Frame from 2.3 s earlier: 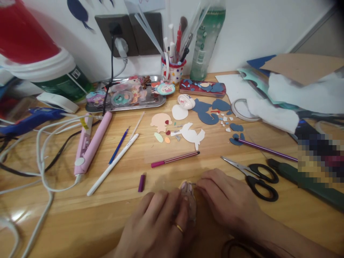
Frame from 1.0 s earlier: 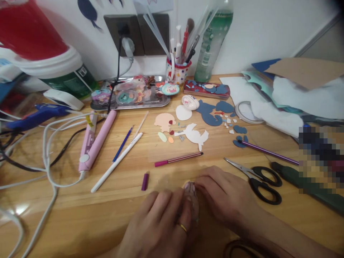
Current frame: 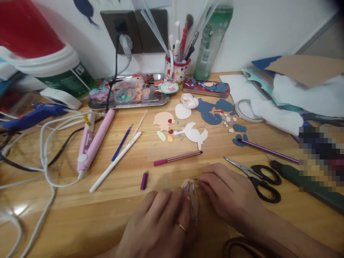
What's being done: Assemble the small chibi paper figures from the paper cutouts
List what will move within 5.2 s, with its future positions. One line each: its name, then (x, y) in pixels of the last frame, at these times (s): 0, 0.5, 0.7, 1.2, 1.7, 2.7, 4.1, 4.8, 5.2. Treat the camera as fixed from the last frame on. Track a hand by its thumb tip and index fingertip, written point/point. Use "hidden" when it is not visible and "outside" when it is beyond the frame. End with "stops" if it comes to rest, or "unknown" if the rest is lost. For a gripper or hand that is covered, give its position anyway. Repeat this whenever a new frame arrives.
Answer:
beige chibi paper figure with bunny ears: (191, 199) (191, 199) (191, 200) (191, 200) (191, 199) (191, 199) (193, 193) (190, 196) (190, 187)
left hand: (193, 219)/(191, 200) (193, 216)/(193, 197) (194, 219)/(192, 198) (194, 216)/(193, 197) (193, 218)/(191, 198) (197, 218)/(189, 195) (178, 198)/(183, 192) (182, 201)/(183, 192) (182, 198)/(180, 187)
right hand: (206, 182)/(201, 183) (204, 192)/(198, 192) (206, 192)/(198, 192) (207, 192)/(200, 194) (207, 193)/(200, 195) (209, 194)/(203, 197) (212, 197)/(204, 202) (209, 205)/(203, 207) (203, 215)/(204, 215)

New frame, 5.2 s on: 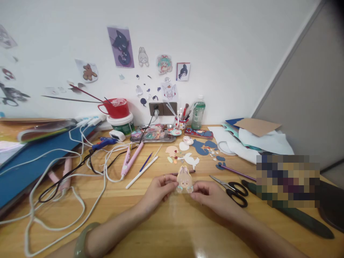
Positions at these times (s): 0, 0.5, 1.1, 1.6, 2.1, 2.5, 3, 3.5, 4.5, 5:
beige chibi paper figure with bunny ears: (184, 181) (183, 182) (184, 182) (185, 182) (185, 182) (185, 182) (184, 182) (184, 182) (184, 182) (183, 190)
left hand: (179, 182)/(179, 183) (185, 194)/(183, 187) (184, 199)/(184, 190) (187, 197)/(185, 191) (186, 196)/(183, 191) (186, 196)/(184, 192) (185, 195)/(184, 191) (185, 196)/(183, 192) (177, 178)/(180, 195) (180, 183)/(179, 191)
right hand: (191, 196)/(193, 200) (191, 198)/(193, 200) (190, 197)/(193, 200) (189, 197)/(193, 202) (188, 197)/(193, 202) (189, 197)/(194, 203) (188, 195)/(193, 201) (189, 195)/(194, 201) (188, 194)/(195, 201) (190, 201)/(197, 207)

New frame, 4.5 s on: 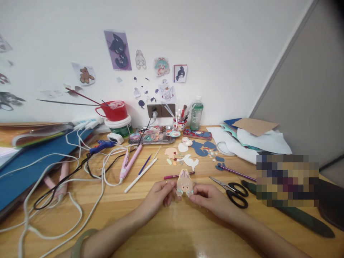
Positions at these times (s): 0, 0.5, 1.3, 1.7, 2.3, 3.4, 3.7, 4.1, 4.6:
beige chibi paper figure with bunny ears: (184, 184) (183, 193) (183, 208) (184, 206) (184, 198) (181, 201) (180, 203) (179, 200) (179, 198)
left hand: (176, 180)/(180, 198) (180, 186)/(179, 194) (184, 193)/(182, 198) (183, 192)/(182, 194) (184, 196)/(183, 195) (155, 176)/(156, 176) (164, 179)/(163, 183) (168, 189)/(169, 194) (169, 187)/(169, 191)
right hand: (189, 197)/(195, 204) (190, 204)/(198, 210) (188, 205)/(190, 210) (187, 203)/(190, 209) (188, 190)/(193, 202) (192, 202)/(194, 194) (192, 205)/(188, 200) (191, 202)/(189, 201) (186, 200)/(188, 197)

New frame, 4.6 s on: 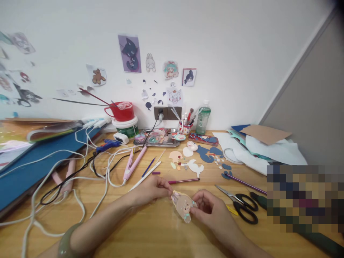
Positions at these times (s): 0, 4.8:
beige chibi paper figure with bunny ears: (183, 206) (162, 143)
magenta striped felt-tip pen: (183, 181) (192, 186)
left hand: (173, 193)/(173, 197) (174, 190)/(181, 184)
right hand: (191, 209)/(193, 206) (212, 190)/(205, 187)

